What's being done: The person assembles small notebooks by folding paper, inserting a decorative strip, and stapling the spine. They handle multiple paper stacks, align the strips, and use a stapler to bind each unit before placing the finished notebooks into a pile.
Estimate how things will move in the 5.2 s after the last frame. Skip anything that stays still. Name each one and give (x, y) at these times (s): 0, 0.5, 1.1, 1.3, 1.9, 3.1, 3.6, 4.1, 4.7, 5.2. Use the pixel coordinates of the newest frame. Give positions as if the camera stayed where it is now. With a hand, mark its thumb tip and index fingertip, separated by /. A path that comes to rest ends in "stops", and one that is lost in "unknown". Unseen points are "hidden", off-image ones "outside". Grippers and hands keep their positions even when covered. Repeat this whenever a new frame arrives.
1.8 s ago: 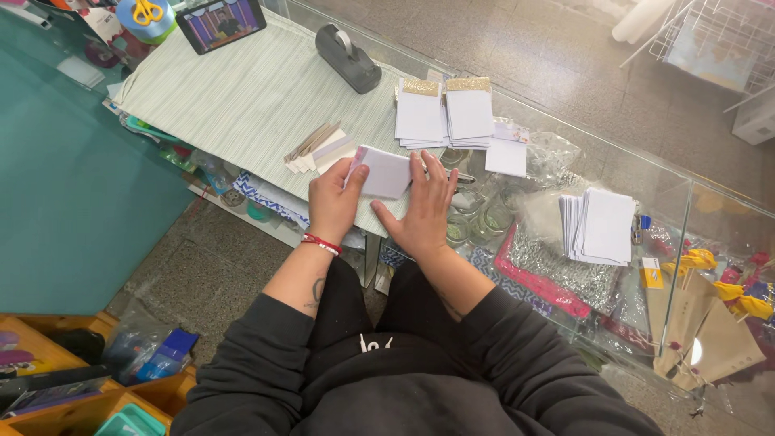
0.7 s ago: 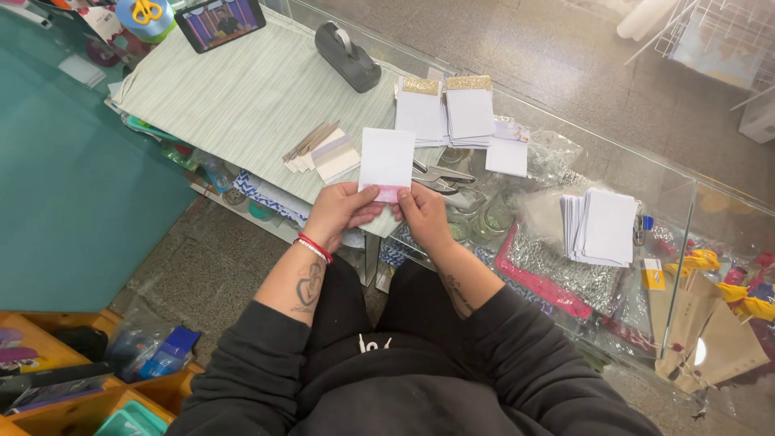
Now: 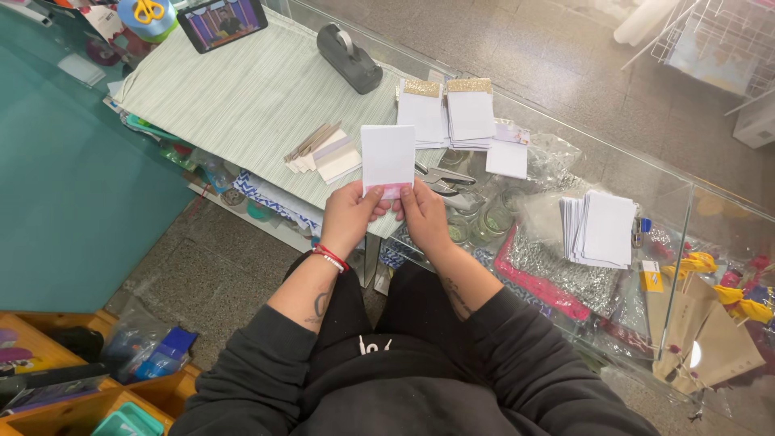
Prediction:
small white notebook with pink strip: (389, 161) (386, 163) (385, 165) (374, 159) (343, 139) (383, 144) (388, 144) (395, 138) stops
metal plier stapler with black grip: (441, 179) (441, 179) (441, 179) (441, 179) (419, 184) (424, 194) (429, 194) stops
left hand: (380, 187)/(385, 197) (382, 195)/(381, 192) (381, 190)/(375, 175) (376, 187)/(368, 175) (362, 167)/(352, 160) (395, 173)/(385, 163) (399, 173)/(389, 162) (407, 178)/(398, 163) (404, 174)/(391, 162) (408, 174)/(401, 173)
right hand: (402, 183)/(394, 208) (402, 184)/(395, 208) (401, 185)/(395, 206) (411, 183)/(414, 172) (403, 201)/(430, 176) (415, 204)/(419, 185) (408, 201)/(423, 195) stops

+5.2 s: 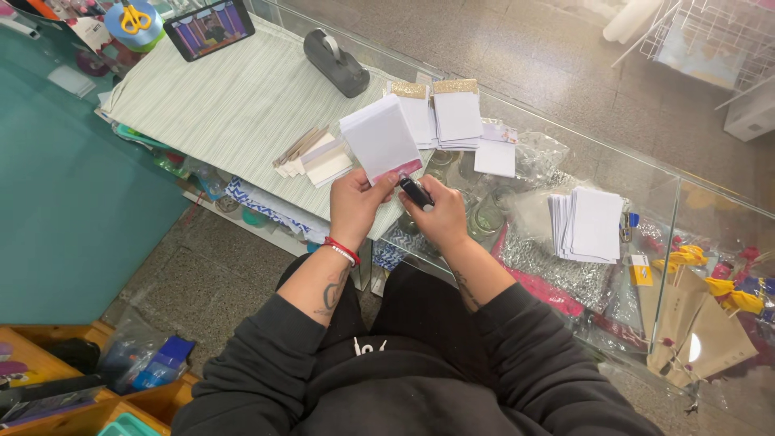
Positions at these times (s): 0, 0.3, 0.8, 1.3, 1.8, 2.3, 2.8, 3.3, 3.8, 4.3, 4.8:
small white notebook with pink strip: (381, 139) (362, 138) (351, 143) (379, 161) (394, 188) (520, 147) (504, 147) stops
metal plier stapler with black grip: (418, 194) (410, 189) (395, 193) (394, 195) (401, 196) (408, 196) stops
stack of plain white folded papers: (586, 224) (586, 224) (586, 224) (586, 224) (586, 224) (586, 224) (586, 224) (586, 224) (583, 222) (571, 212) (514, 205)
left hand: (395, 175)/(389, 174) (378, 172)/(377, 177) (356, 173)/(351, 167) (364, 183)/(355, 180) (382, 198)/(394, 191) (369, 180)/(345, 150) (375, 185)/(361, 154) (395, 197)/(393, 187) (396, 208)/(399, 194) stops
right hand: (400, 198)/(417, 198) (397, 203)/(409, 182) (384, 212)/(401, 179) (385, 211)/(405, 174) (411, 189)/(403, 183) (527, 157)/(545, 147) (503, 151)/(527, 145) (503, 181)/(512, 165) (599, 223)/(593, 187) (543, 223)/(585, 189) (495, 220)/(522, 180)

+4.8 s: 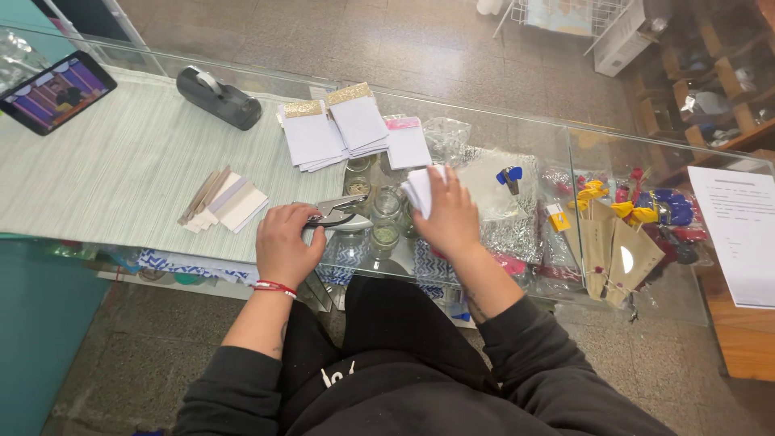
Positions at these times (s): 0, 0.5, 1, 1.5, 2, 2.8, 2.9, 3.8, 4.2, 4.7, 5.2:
stack of plain white folded papers: (431, 194) (412, 194) (423, 184) stops
stack of gold-topped notebooks: (311, 134) (311, 134) (311, 134) (311, 134) (311, 134) (307, 132) (302, 136) (288, 136) (282, 135) (374, 96) (413, 120)
left hand: (320, 231)/(318, 217) (319, 228)/(317, 215) (318, 227)/(317, 216) (318, 227)/(317, 216) (319, 227)/(316, 215) (321, 228)/(318, 215) (321, 227)/(318, 214) (320, 228)/(318, 214) (316, 221)/(306, 204) (291, 205)/(277, 191) (295, 205)/(286, 193)
right hand: (419, 213)/(432, 169) (402, 218)/(418, 167) (413, 205)/(431, 156) (404, 199)/(433, 151) (416, 198)/(436, 156) (307, 151)/(332, 135) (302, 155)/(329, 136) (294, 162)/(328, 121) (292, 148)/(308, 124) (381, 105)/(404, 86) (421, 129)/(429, 122)

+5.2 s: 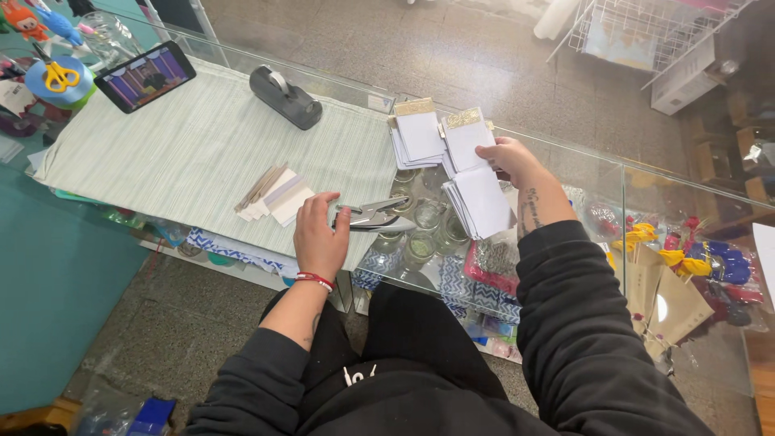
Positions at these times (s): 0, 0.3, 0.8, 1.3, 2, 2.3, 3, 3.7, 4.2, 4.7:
small white folded paper booklet: hidden hidden hidden hidden (483, 207) (407, 237) (405, 239) (416, 234) (399, 232) (404, 237)
left hand: (346, 209)/(339, 196) (346, 210)/(340, 196) (346, 211)/(340, 197) (346, 213)/(341, 199) (345, 214)/(342, 202) (403, 246)/(389, 218) (399, 249)/(396, 237) (390, 241)/(374, 233) (393, 238)/(392, 228) (397, 248)/(392, 230)
right hand: (474, 151)/(483, 144) (459, 145)/(497, 135) (449, 153)/(497, 119) (479, 203)/(468, 178) (483, 186)/(481, 181) (416, 225)/(408, 222) (413, 246)/(423, 219) (429, 237)/(433, 230) (412, 249)/(431, 222) (418, 250)/(423, 225)

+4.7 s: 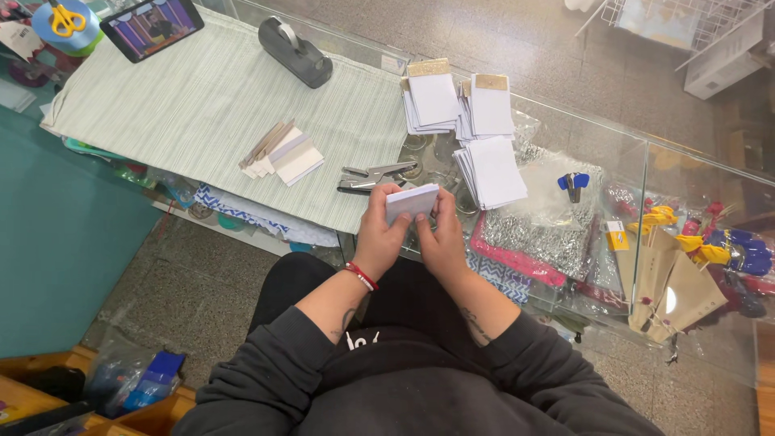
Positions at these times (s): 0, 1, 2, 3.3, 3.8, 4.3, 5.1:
small white folded paper booklet: (412, 203) (403, 214) (402, 210) (408, 221) (410, 222) (425, 190) (432, 197)
gold glitter paper strip: hidden (289, 146) (391, 170) (405, 189) (403, 190) (390, 193) (400, 213)
left hand: (404, 213)/(399, 195) (296, 169)/(291, 167) (374, 175)/(382, 155) (402, 194)/(401, 191) (399, 198)/(399, 195) (399, 189)/(395, 192) (411, 208)/(405, 207)
right hand: (425, 218)/(432, 192) (421, 213)/(416, 208) (414, 207)/(409, 195) (420, 212)/(414, 201) (422, 211)/(424, 187) (400, 239)/(425, 183) (408, 238)/(421, 193)

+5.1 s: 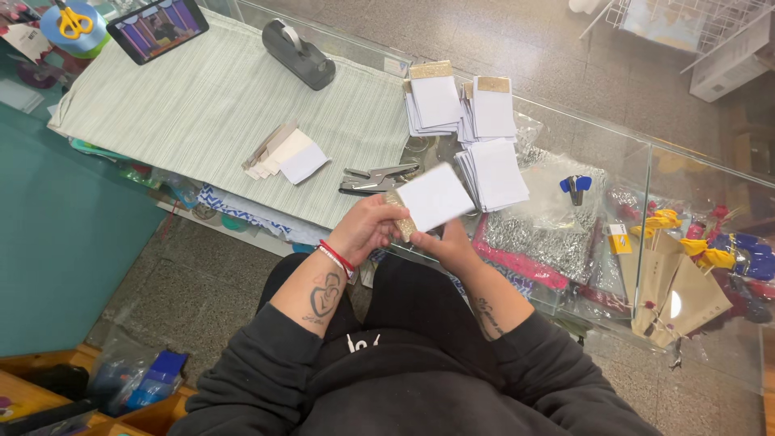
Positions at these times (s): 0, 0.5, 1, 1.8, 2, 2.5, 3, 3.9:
metal plier stapler with black grip: (377, 179) (377, 179) (375, 183) (387, 181) (391, 182) (396, 182) (394, 183) (376, 185)
small white folded paper booklet: (432, 199) (387, 171) (321, 136) (340, 129) (353, 134) (356, 129) (353, 130) (340, 125)
gold glitter paper strip: (401, 214) (385, 205) (344, 166) (370, 155) (380, 158) (385, 157) (383, 158) (325, 155)
left hand: (411, 209)/(406, 208) (377, 199)/(377, 196) (331, 170)/(330, 173) (354, 163)/(353, 161) (362, 168)/(359, 167) (368, 169)/(365, 163) (365, 170)/(363, 164) (329, 154)/(318, 147)
right hand: (408, 239)/(422, 194) (406, 201)/(403, 172) (374, 203)/(394, 171) (382, 195)/(386, 172) (388, 198)/(387, 179) (383, 193)/(396, 190) (383, 194)/(396, 191) (368, 210)/(386, 173)

